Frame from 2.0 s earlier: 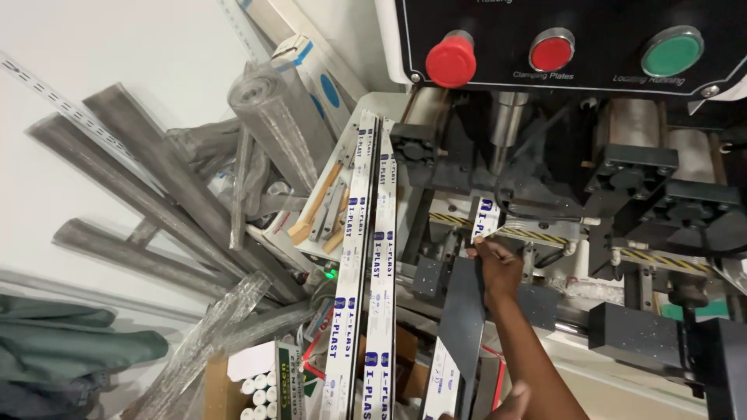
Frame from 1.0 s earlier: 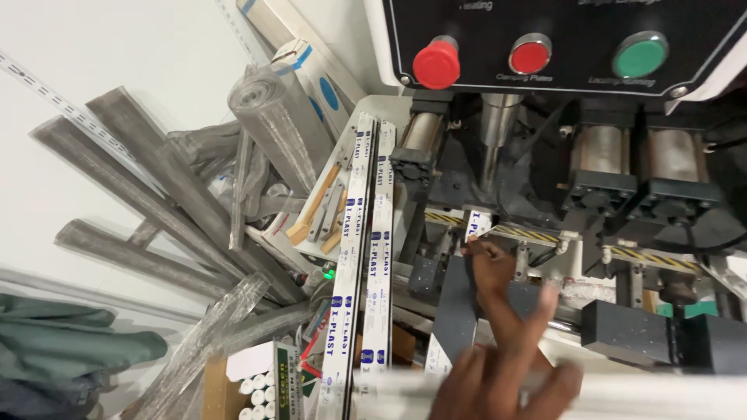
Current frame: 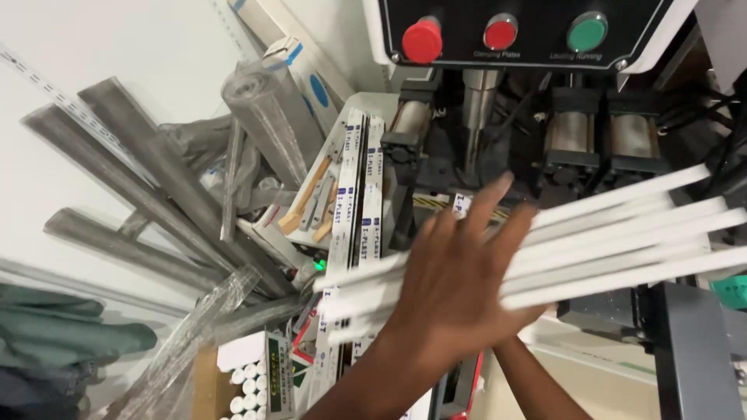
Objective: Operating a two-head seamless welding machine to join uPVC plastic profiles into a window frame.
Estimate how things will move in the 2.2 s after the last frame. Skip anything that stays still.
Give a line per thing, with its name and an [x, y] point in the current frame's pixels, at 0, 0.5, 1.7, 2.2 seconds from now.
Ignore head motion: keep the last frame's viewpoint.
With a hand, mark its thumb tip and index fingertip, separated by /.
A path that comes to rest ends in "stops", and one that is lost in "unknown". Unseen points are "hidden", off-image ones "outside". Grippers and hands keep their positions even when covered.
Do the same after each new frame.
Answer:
short white mitred uPVC profile: [531, 257] [350, 414] outside outside
left hand: [537, 308]/[523, 211] outside/[345, 405] outside outside
right hand: [489, 287]/[480, 277] outside outside outside

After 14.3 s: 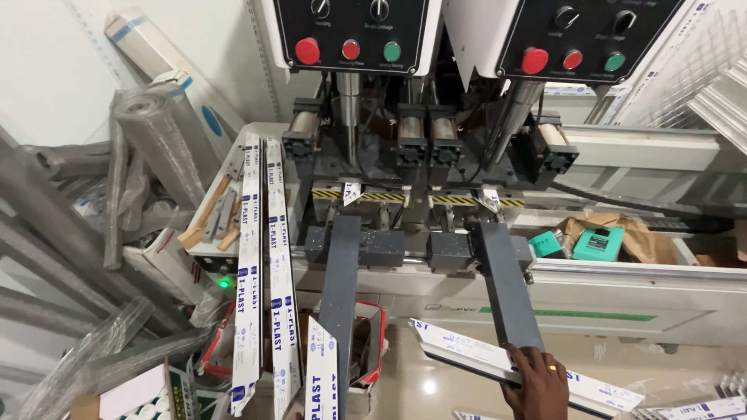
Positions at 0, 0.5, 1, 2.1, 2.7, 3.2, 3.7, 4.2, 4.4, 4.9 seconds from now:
short white mitred uPVC profile: [523, 366] [506, 350] [477, 285] [481, 285] stops
right hand: [506, 389]/[508, 341] [493, 368]/[489, 323] [470, 300]/[459, 269] stops

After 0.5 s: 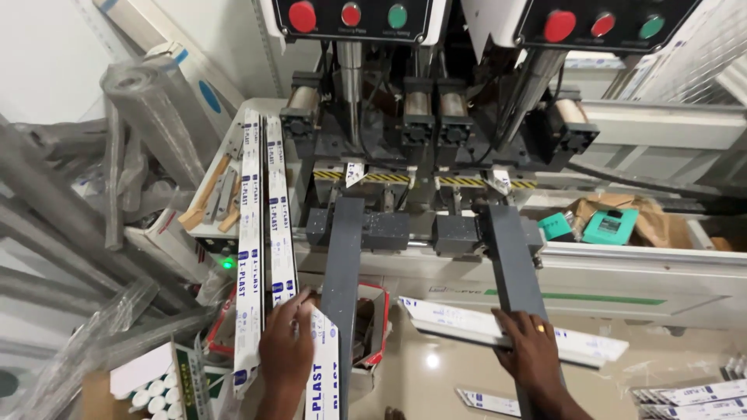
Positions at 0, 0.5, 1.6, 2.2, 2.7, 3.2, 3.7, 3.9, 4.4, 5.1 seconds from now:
short white mitred uPVC profile: [511, 333] [483, 266] [487, 266] stops
left hand: [308, 309]/[306, 294] [365, 272]/[350, 228] [377, 273]/[345, 214] stops
right hand: [497, 350]/[495, 306] [475, 281]/[465, 250] stops

